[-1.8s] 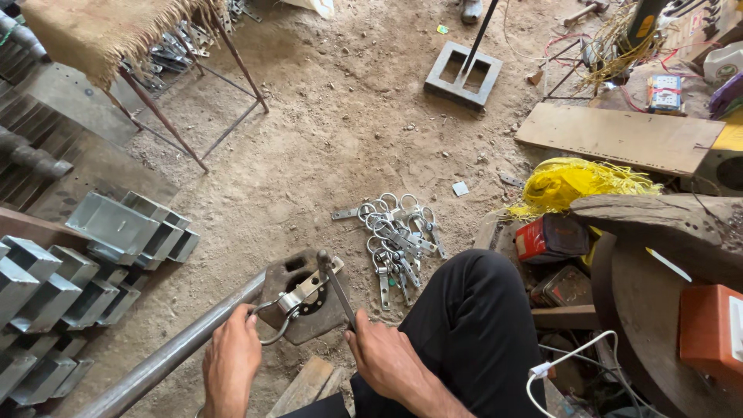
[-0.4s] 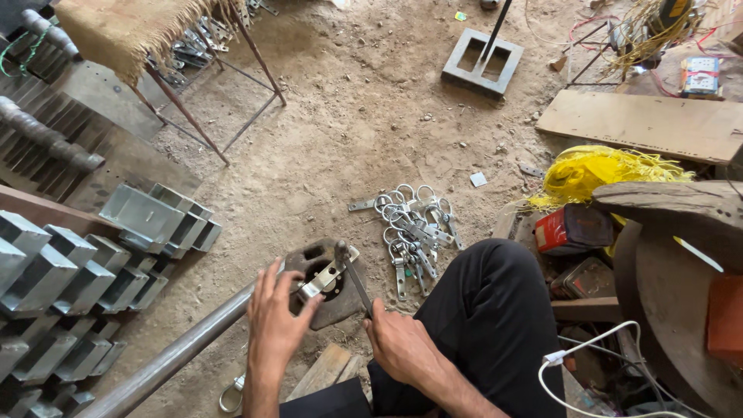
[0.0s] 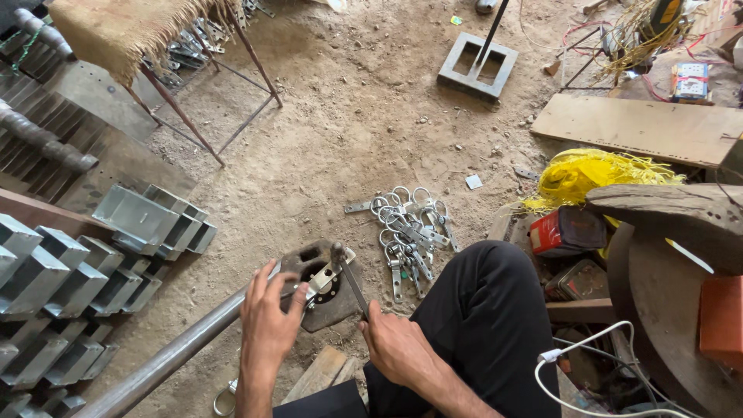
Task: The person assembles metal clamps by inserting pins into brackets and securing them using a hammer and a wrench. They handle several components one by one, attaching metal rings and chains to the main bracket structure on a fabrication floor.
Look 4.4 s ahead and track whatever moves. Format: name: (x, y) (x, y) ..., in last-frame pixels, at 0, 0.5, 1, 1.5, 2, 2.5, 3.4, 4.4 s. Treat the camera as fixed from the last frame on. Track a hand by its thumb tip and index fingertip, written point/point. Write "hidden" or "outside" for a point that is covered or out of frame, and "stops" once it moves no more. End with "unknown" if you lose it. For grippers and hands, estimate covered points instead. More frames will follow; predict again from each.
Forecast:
left hand: (304, 288)/(289, 282) (313, 314)/(297, 272) stops

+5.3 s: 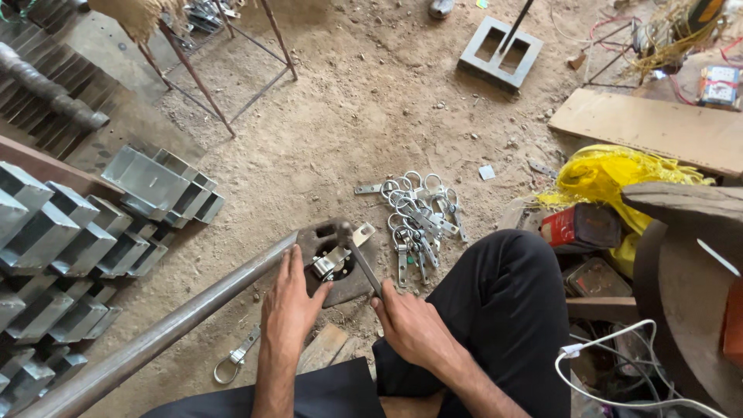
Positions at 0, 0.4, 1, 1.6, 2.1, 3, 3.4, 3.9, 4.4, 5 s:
right hand: (375, 303)/(389, 296) (372, 312)/(383, 299) (367, 316)/(383, 302) (366, 316)/(383, 305) (368, 317)/(383, 305) (371, 312)/(384, 303) stops

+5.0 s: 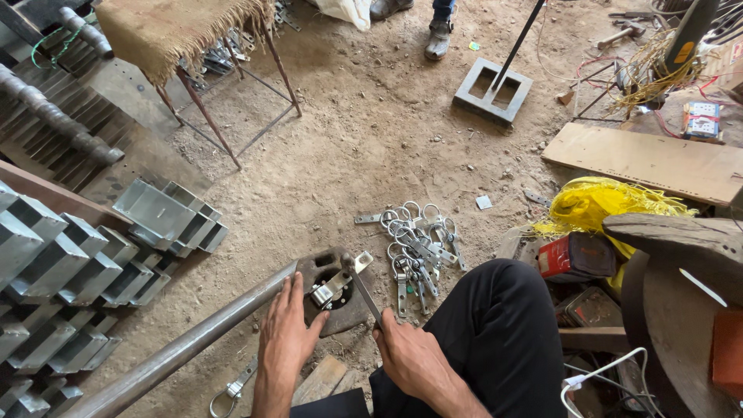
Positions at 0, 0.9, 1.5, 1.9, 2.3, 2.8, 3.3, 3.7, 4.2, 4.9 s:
small metal hammer: (363, 293) (366, 291) (376, 279) (373, 274) (367, 281) (375, 276) stops
right hand: (376, 334)/(387, 322) (376, 332)/(387, 316) (386, 322)/(390, 308) (387, 321)/(386, 306) (376, 320)/(385, 313) (387, 318)/(391, 307) (386, 315)/(392, 305) (386, 312)/(396, 301) (387, 313)/(396, 298) (387, 314)/(397, 307)

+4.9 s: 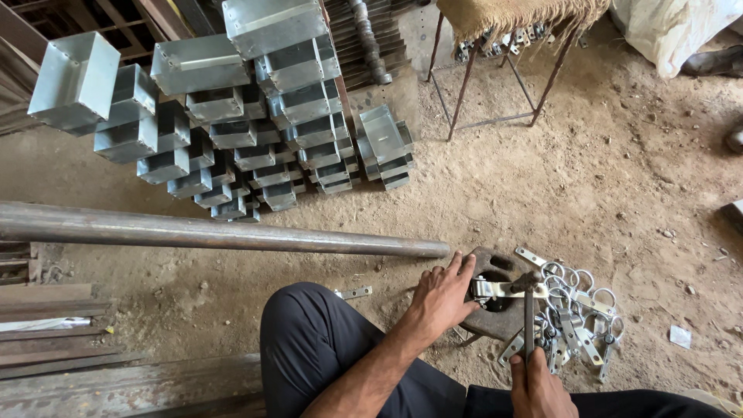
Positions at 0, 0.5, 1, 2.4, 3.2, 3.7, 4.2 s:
small metal hammer: (529, 322) (529, 323) (527, 321) (525, 324) (529, 316) (532, 303) (513, 334)
right hand: (516, 359)/(528, 361) (515, 358)/(528, 363) (513, 358)/(528, 359) (513, 361)/(524, 363) (516, 350)/(528, 349) (490, 330)/(498, 328) (506, 374)/(513, 361)

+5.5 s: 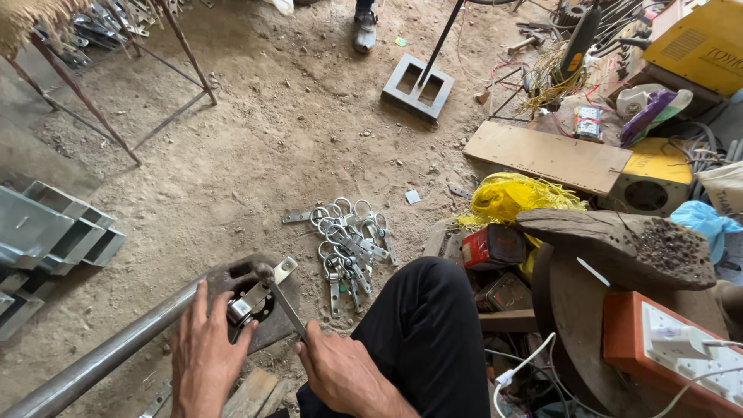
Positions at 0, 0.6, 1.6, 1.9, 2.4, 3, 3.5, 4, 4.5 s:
small metal hammer: (286, 308) (284, 305) (285, 303) (286, 302) (288, 302) (264, 302) (249, 301) (289, 299) (294, 301)
steel clamp with ring: (244, 307) (244, 302) (246, 300) (247, 300) (245, 298) (219, 298) (205, 298) (247, 296) (255, 295)
left hand: (252, 325)/(221, 292) (250, 324)/(230, 288) (250, 322)/(229, 287) (252, 322)/(226, 287) (251, 320)/(233, 288) (227, 316)/(212, 279) (223, 319)/(203, 282) (257, 316)/(240, 283) (262, 315)/(243, 283)
right hand: (297, 349)/(313, 346) (297, 346)/(310, 334) (298, 347)/(309, 325) (298, 346)/(310, 326) (298, 348)/(306, 324) (281, 350)/(285, 321) (273, 349)/(284, 330) (302, 346)/(312, 318) (305, 349)/(314, 322)

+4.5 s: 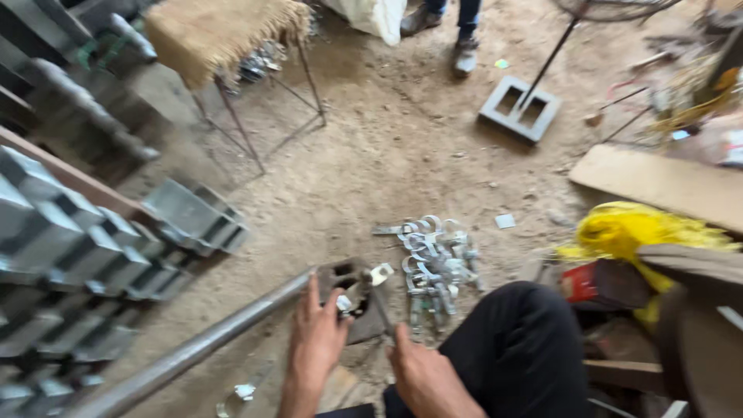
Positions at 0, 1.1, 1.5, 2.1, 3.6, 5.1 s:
small metal hammer: (382, 311) (374, 286) (381, 279) (392, 286) (367, 292) (387, 290)
steel clamp with ring: (347, 300) (330, 298) (334, 292) (334, 296) (331, 303) (335, 302)
left hand: (352, 320)/(338, 287) (331, 317)/(305, 273) (335, 314)/(311, 270) (338, 304)/(317, 295) (335, 323)/(312, 294) (339, 323)/(312, 292)
right hand: (389, 358)/(399, 334) (382, 324)/(381, 283) (386, 317)/(388, 276) (396, 316)/(398, 276) (379, 331)/(374, 288) (390, 324)/(395, 282)

